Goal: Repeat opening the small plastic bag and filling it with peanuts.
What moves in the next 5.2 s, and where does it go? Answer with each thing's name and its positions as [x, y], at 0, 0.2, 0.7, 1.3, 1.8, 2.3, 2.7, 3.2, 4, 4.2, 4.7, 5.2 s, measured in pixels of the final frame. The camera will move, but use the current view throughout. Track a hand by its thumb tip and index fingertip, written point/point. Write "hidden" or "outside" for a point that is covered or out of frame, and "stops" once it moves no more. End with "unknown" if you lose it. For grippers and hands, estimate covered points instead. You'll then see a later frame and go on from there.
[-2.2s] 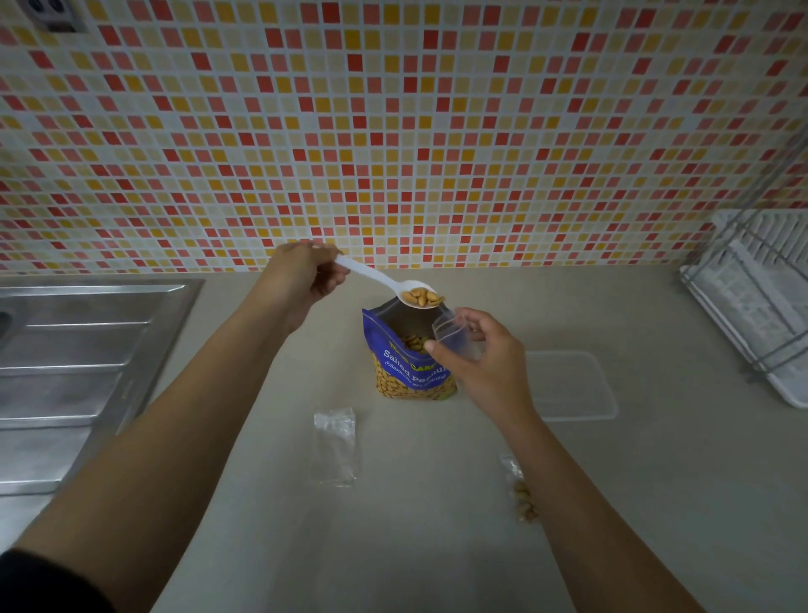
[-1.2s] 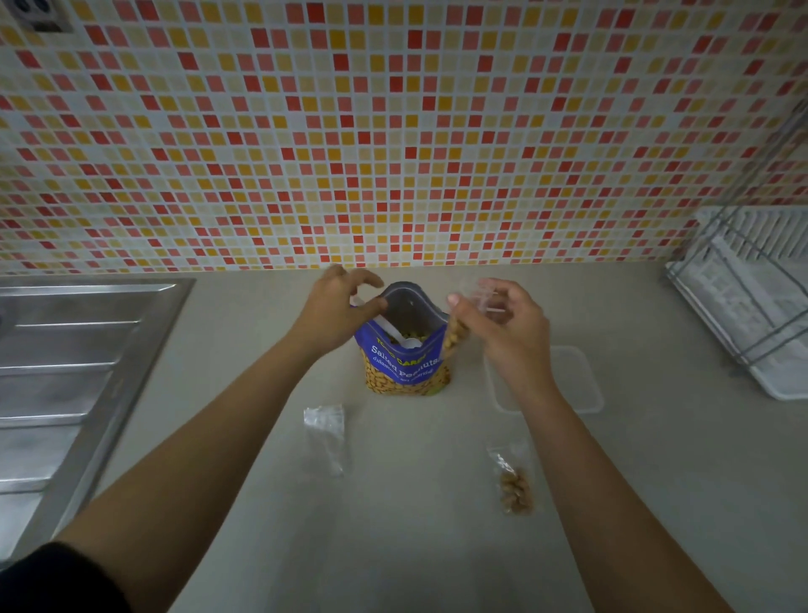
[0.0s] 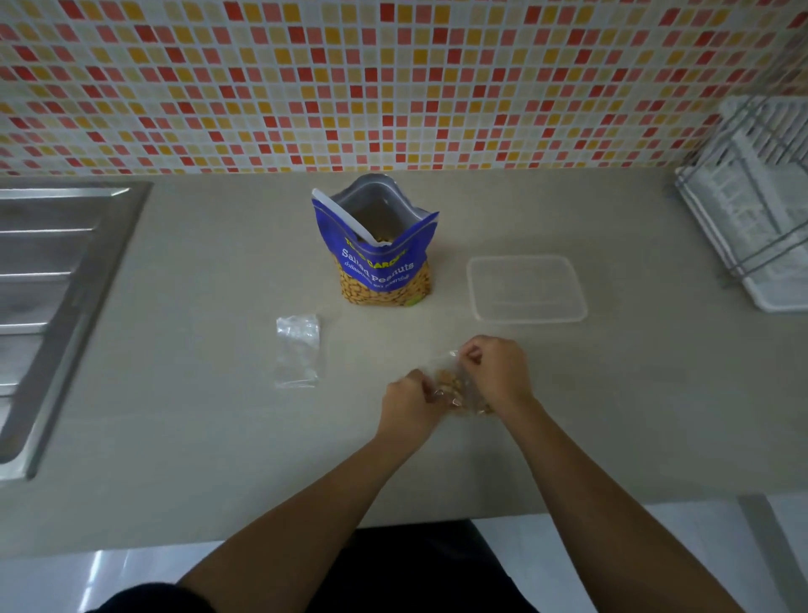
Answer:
white plastic spoon: [353, 225] [353, 225] [353, 225] [353, 225] [353, 225] [353, 225] [353, 225] [353, 225] [353, 225] [353, 225] [357, 227] [379, 207]
small clear zip bag: [298, 350] [298, 350] [297, 348] [295, 348] [289, 348] [305, 335] [350, 334] [355, 330] [384, 279] [392, 277] [428, 235] [430, 230]
left hand: [443, 395]/[432, 391] [433, 382]/[411, 377] [286, 378]/[286, 374] [287, 382]/[290, 375] [269, 332]/[268, 312] [285, 328]/[275, 336] [330, 337]/[314, 317] [325, 330]/[328, 310] [352, 269]/[361, 266] [355, 261]/[363, 262] [333, 191]/[323, 184] [374, 167]/[371, 174]
right hand: [463, 358]/[463, 357] [459, 345]/[464, 333] [319, 340]/[318, 318] [306, 329]/[300, 310] [300, 320]/[300, 296] [333, 331]/[351, 298] [375, 328]/[381, 291] [383, 328]/[400, 280] [358, 304]/[371, 239] [365, 291]/[380, 247] [398, 246]/[420, 205] [412, 224]/[432, 197]

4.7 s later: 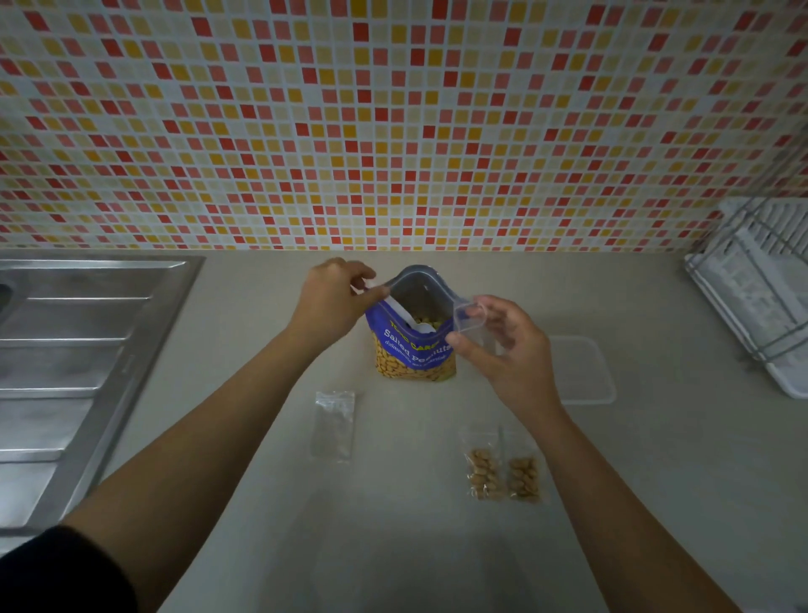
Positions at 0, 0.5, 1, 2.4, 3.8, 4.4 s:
white plastic spoon: [399, 311] [420, 293] [426, 300] [404, 243] [407, 299] [373, 287]
small clear zip bag: [475, 329] [472, 316] [475, 312] [452, 304] [474, 320] [464, 318]
left hand: [384, 283]/[374, 275] [423, 264]/[418, 268] [419, 271]/[418, 289] [386, 197]/[393, 215] [369, 266]/[377, 278] [323, 263]/[335, 271]
right hand: [446, 337]/[467, 302] [457, 316]/[473, 290] [457, 317]/[469, 294] [424, 303]/[454, 274] [456, 309]/[475, 290] [435, 319]/[462, 287]

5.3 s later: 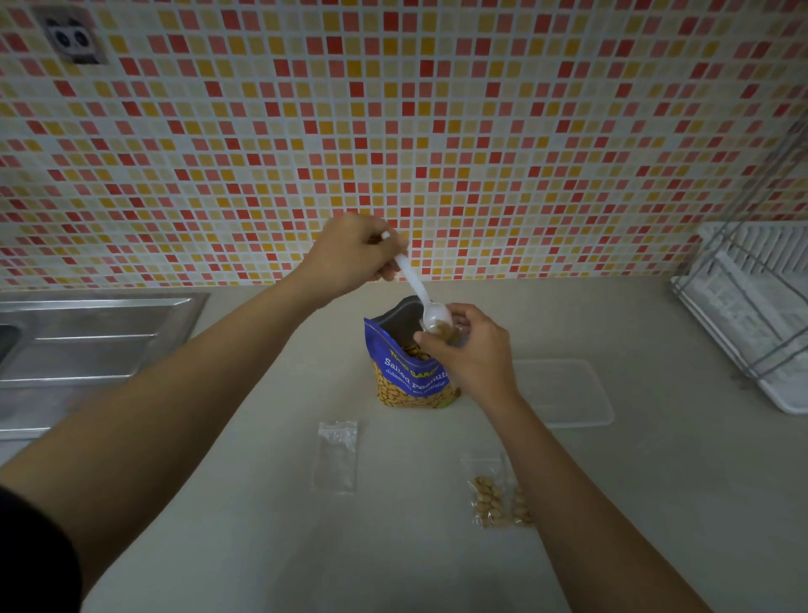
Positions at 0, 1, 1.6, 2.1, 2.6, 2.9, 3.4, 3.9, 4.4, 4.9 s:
white plastic spoon: [413, 278] hidden [392, 332] stops
small clear zip bag: [447, 335] [468, 321] [480, 378] [448, 492] stops
small clear zip bag: [336, 456] [336, 456] [336, 456] [336, 456] [336, 456] [336, 456] [327, 459] [319, 459] [311, 463] [346, 459]
left hand: [400, 235]/[402, 251] [434, 335]/[431, 318] [460, 401]/[466, 393] [432, 507]/[433, 503] [348, 489]/[348, 492] [327, 508]/[320, 489] [329, 512]/[321, 489] [329, 509]/[323, 484] [313, 447]/[299, 411] [333, 439]/[337, 421]
right hand: [417, 332]/[442, 309] [461, 289]/[484, 278] [492, 345]/[497, 342] [459, 467]/[457, 461] [412, 452]/[407, 442] [361, 444]/[362, 424] [348, 446]/[349, 419] [343, 435]/[338, 421] [341, 436]/[337, 416] [369, 441]/[394, 399]

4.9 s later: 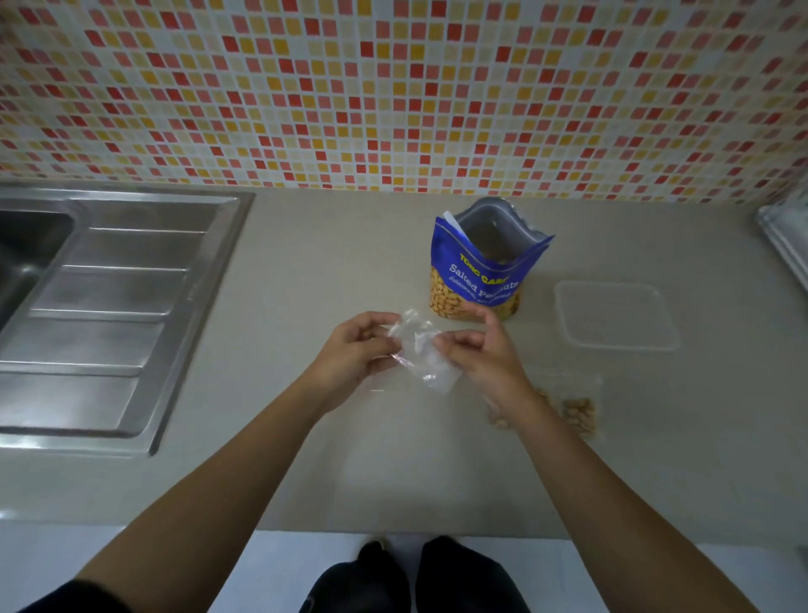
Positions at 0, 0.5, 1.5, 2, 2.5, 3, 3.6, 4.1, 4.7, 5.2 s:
white plastic spoon: [461, 233] [461, 233] [461, 233] [461, 233] [461, 233] [472, 240] [482, 237] [491, 235] [457, 231] [448, 193]
small clear zip bag: [423, 351] [479, 347] [495, 333] [499, 333] [516, 323] [558, 274] [567, 243] [563, 248] [566, 243] [545, 237]
left hand: [401, 336]/[405, 320] [455, 334]/[470, 339] [453, 320]/[456, 319] [463, 322]/[468, 325] [477, 294]/[473, 300] [474, 207]/[465, 208] [499, 210]/[487, 221] [485, 205]/[488, 215] [419, 200]/[425, 208] [405, 159]/[416, 162]
right hand: [436, 341]/[460, 304] [495, 343]/[516, 289] [476, 362]/[496, 292] [465, 358]/[484, 293] [485, 334]/[494, 295] [519, 279]/[538, 247] [538, 253]/[548, 231] [538, 255]/[546, 234] [531, 257]/[550, 224] [508, 251]/[534, 215]

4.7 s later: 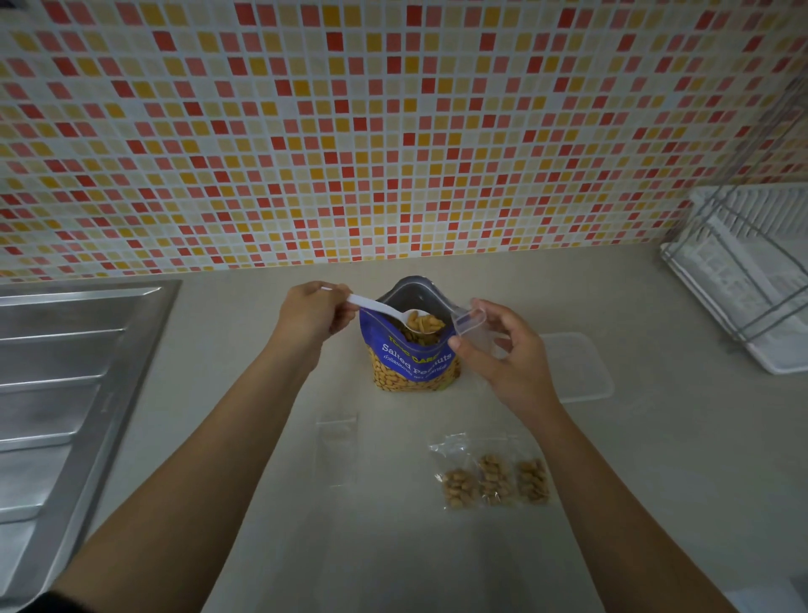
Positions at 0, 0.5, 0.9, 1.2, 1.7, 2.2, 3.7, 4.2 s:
white plastic spoon: [385, 310] [369, 279] [407, 252] [400, 226] [412, 273] [421, 311] [409, 308] [371, 305]
small clear zip bag: [476, 334] [457, 326] [457, 319] [458, 319] [474, 337] [476, 336] [484, 339] [482, 339]
left hand: [340, 288]/[348, 294] [318, 254]/[329, 257] [396, 212]/[403, 223] [382, 173]/[389, 186] [419, 294]/[411, 300] [402, 288]/[410, 295] [385, 277]/[394, 286] [326, 280]/[338, 288]
right hand: [452, 340]/[467, 303] [430, 335]/[452, 295] [427, 320]/[449, 287] [434, 321]/[457, 286] [456, 324]/[468, 299] [461, 325]/[466, 302] [467, 329]/[467, 307] [460, 330]/[476, 302]

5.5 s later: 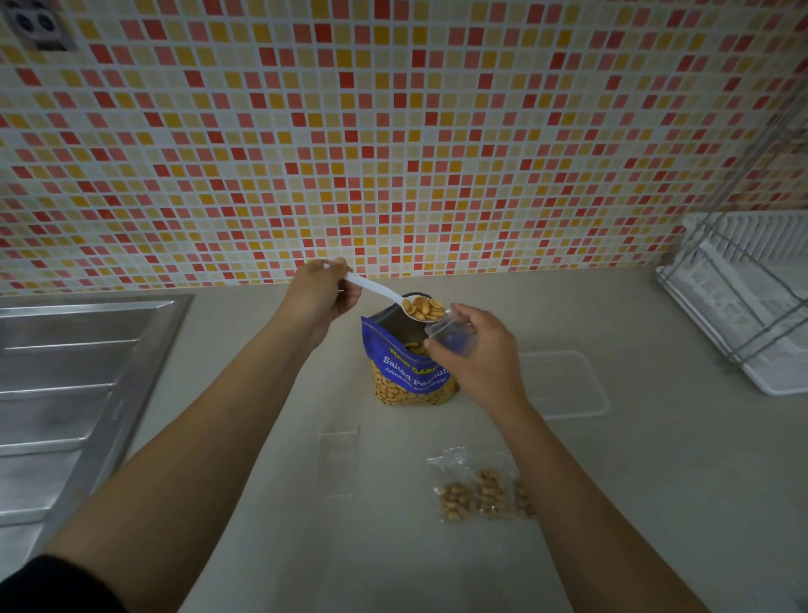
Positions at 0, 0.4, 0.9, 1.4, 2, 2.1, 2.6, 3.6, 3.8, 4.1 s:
white plastic spoon: [385, 292] [440, 281] [395, 334] [390, 329] stops
small clear zip bag: [453, 336] [461, 337] [486, 336] [431, 349] [406, 486] [407, 493] [401, 502] stops
left hand: [342, 261]/[353, 267] [434, 222]/[433, 239] [395, 304]/[392, 301] [430, 384]/[434, 371] [400, 504]/[391, 501] [402, 506]/[393, 505] [349, 495]/[343, 486] [303, 480]/[297, 464] [303, 460]/[289, 426] [314, 458]/[307, 426]
right hand: [427, 341]/[451, 304] [427, 334]/[449, 305] [470, 309]/[491, 297] [431, 326]/[444, 319] [421, 459]/[421, 455] [422, 464]/[422, 461] [395, 452]/[389, 441] [338, 450]/[350, 415] [329, 448]/[342, 407] [330, 439]/[348, 391]

